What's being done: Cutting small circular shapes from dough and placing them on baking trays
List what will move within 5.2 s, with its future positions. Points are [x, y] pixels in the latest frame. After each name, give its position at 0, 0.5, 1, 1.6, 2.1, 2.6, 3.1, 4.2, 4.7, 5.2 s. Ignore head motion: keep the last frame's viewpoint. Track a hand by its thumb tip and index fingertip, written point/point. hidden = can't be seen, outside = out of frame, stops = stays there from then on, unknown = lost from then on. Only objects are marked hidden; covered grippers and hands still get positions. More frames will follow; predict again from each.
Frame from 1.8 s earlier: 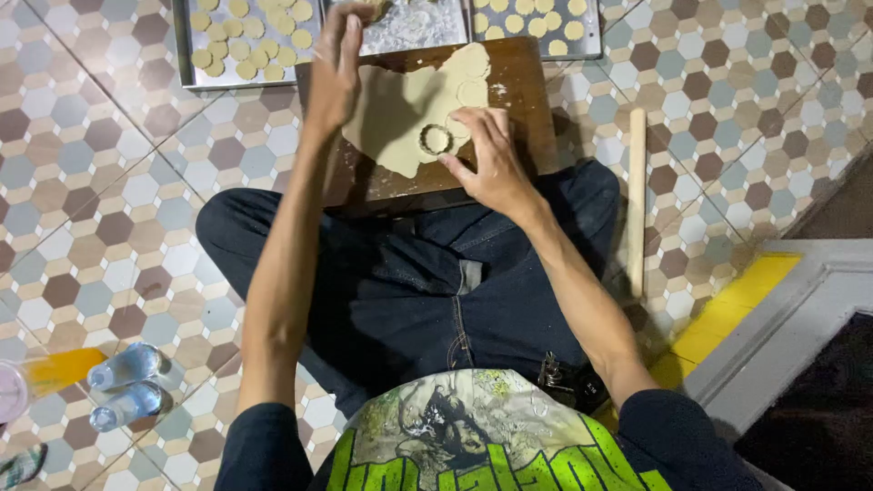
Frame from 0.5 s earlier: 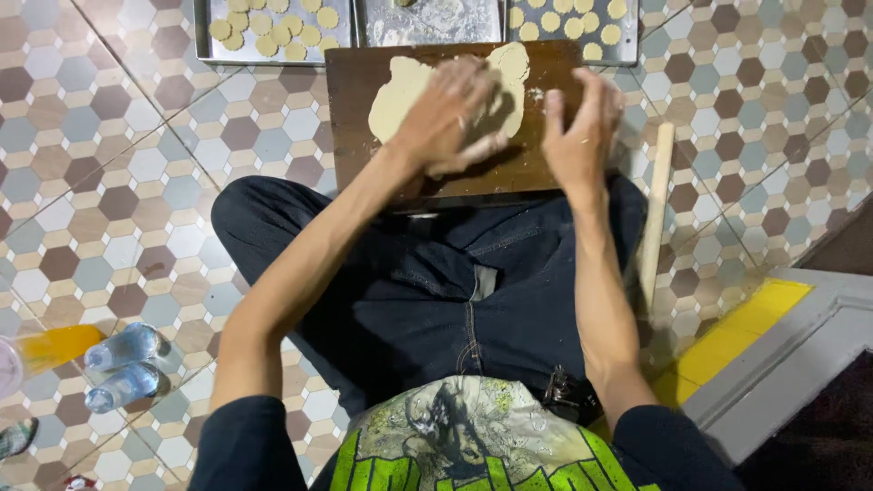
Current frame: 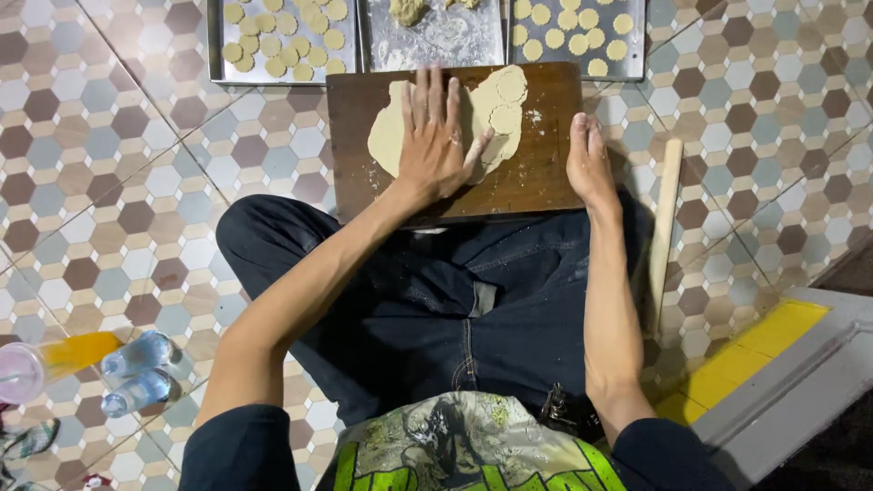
round fluted metal cookie cutter: hidden hidden hidden [429, 158] [408, 135] hidden hidden hidden [398, 151] [407, 143]
left hand: [489, 128]/[451, 71] [489, 139]/[490, 97] [462, 103]/[478, 73] [364, 46]/[362, 44] [354, 39]/[356, 24] [462, 130]/[457, 89] [465, 132]/[436, 71] [469, 135]/[462, 81] [318, 33]/[351, 38] [352, 40]/[368, 55]
right hand: [581, 118]/[586, 119] [578, 117]/[571, 116] [581, 111]/[589, 98] [432, 176]/[430, 135] [408, 152]/[409, 108] [519, 101]/[534, 76] [558, 72]/[556, 70] [559, 65]/[559, 64] [456, 130]/[460, 104] [407, 161]/[407, 123]

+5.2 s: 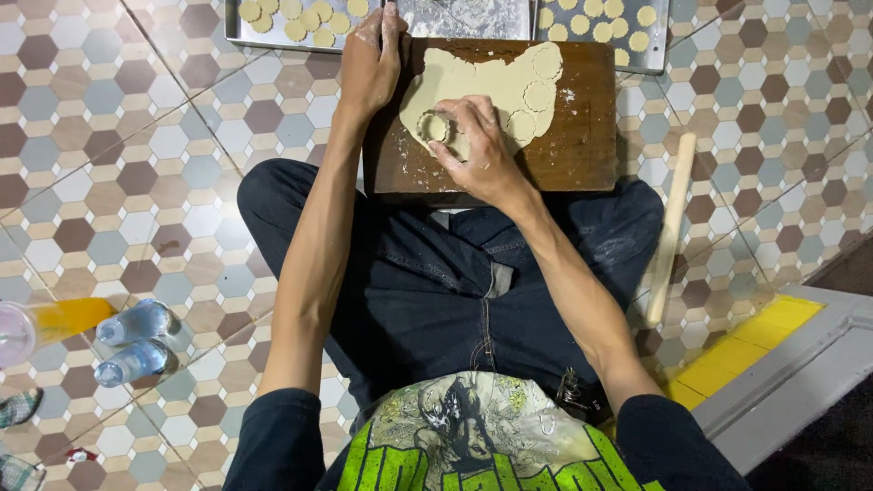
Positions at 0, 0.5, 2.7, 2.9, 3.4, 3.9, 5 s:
round fluted metal cookie cutter: [435, 127] [432, 99] [424, 95] [424, 95] [443, 93] [455, 103] hidden
left hand: [391, 13]/[401, 31] [391, 13]/[404, 31] [374, 9]/[399, 8] [388, 4]/[413, 19] [390, 7]/[413, 23] outside/[415, 21] [525, 111]/[517, 36]
right hand: [432, 146]/[438, 106] [430, 118]/[432, 75] [554, 38]/[557, 29] [450, 97]/[456, 63] [440, 102]/[447, 69] [453, 121]/[461, 81] [558, 26]/[572, 65]

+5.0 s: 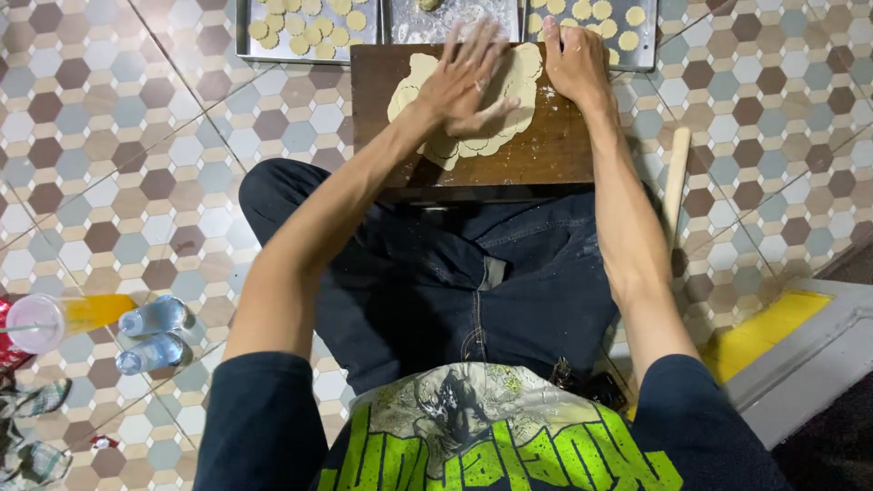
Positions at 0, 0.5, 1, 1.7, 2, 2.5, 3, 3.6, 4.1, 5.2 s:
round fluted metal cookie cutter: hidden hidden [447, 108] [478, 92] [483, 101] [481, 101] hidden hidden hidden [502, 81]
left hand: [517, 102]/[508, 32] [520, 89]/[509, 25] outside/[408, 37] [415, 15]/[413, 21] [418, 17]/[415, 16] [423, 11]/[418, 15] [533, 93]/[520, 52] [536, 107]/[532, 45] [531, 86]/[516, 29] [453, 13]/[448, 37]
right hand: [550, 21]/[566, 58] [554, 18]/[565, 57] [529, 48]/[533, 38] [472, 107]/[477, 69] [484, 116]/[486, 80] [488, 114]/[489, 74] [562, 26]/[552, 5] [551, 39]/[544, 42] [547, 34]/[544, 44] [496, 98]/[503, 53]

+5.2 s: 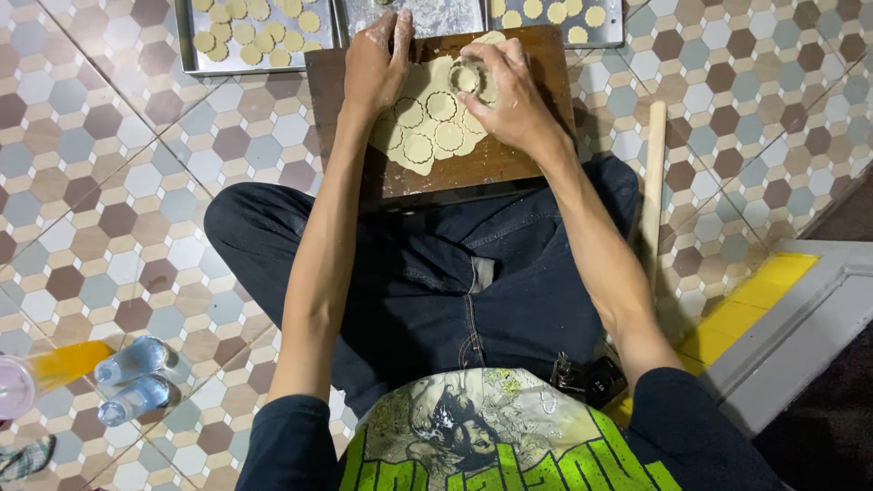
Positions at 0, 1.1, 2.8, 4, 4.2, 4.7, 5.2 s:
round fluted metal cookie cutter: [468, 78] [460, 82] hidden [460, 64] [443, 70] [396, 67] hidden
left hand: [406, 16]/[405, 40] [481, 87]/[462, 52] [515, 38]/outside outside/[359, 26] outside/[358, 27] outside/[356, 25] [413, 13]/[394, 8]
right hand: [463, 96]/[465, 50] [527, 14]/[525, 12] [519, 23]/outside [460, 76]/[462, 41] [431, 81]/[430, 39] [402, 83]/[398, 39] [464, 16]/outside

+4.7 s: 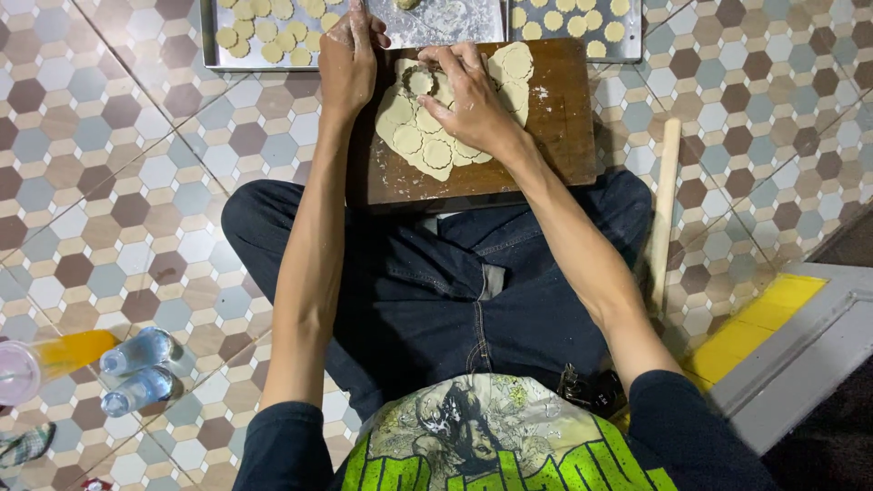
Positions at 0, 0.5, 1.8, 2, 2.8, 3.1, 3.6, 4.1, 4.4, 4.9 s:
round fluted metal cookie cutter: [420, 82] hidden hidden [413, 90] [450, 84] stops
left hand: [359, 7]/[385, 41] [441, 31]/[421, 24] [475, 52]/[435, 1] [417, 2]/outside [376, 11]/[366, 40] [377, 13]/[366, 40] [380, 15]/[367, 42] [384, 12]/[382, 44] [490, 25]/[462, 36] [504, 38]/[468, 65]
right hand: [426, 98]/[425, 56] [490, 36]/[495, 18] [539, 21]/[533, 19] [541, 21]/[535, 15] [438, 94]/[440, 48] [457, 107]/[451, 55] [457, 108]/[446, 61] [510, 81]/[500, 38] [534, 32]/[533, 13] [532, 33]/[530, 16]

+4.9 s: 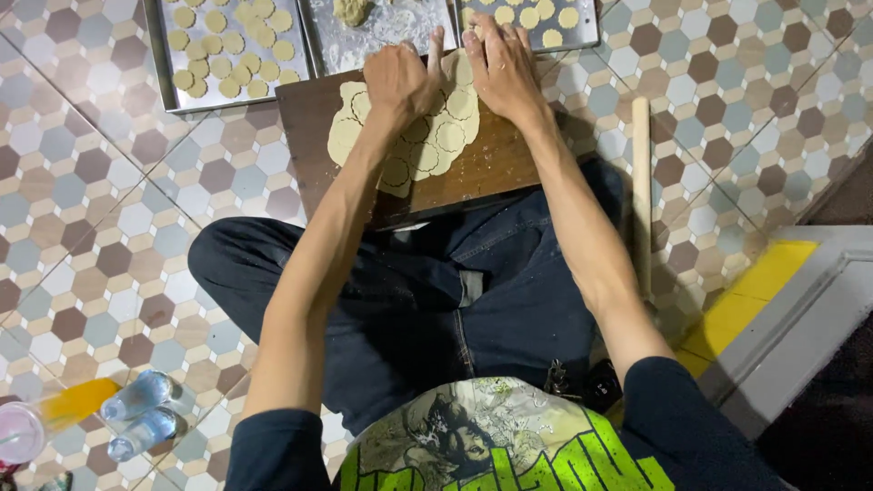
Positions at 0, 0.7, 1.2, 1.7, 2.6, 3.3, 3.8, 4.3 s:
round fluted metal cookie cutter: [397, 102] [397, 102] [400, 102] [483, 81] hidden hidden hidden hidden
left hand: [450, 44]/[418, 75] [347, 9]/[388, 9] [325, 78]/[323, 79] [341, 85]/[334, 73] [346, 86]/[345, 82] [344, 85]/[335, 87] [341, 83]/[335, 85] [349, 84]/[339, 85]
right hand: [474, 36]/[471, 18] [468, 35]/[468, 19] [397, 120]/[398, 76] [471, 90]/[478, 56] [459, 58]/[456, 36] [460, 60]/[458, 56] [458, 56]/[455, 54] [455, 62]/[448, 65]

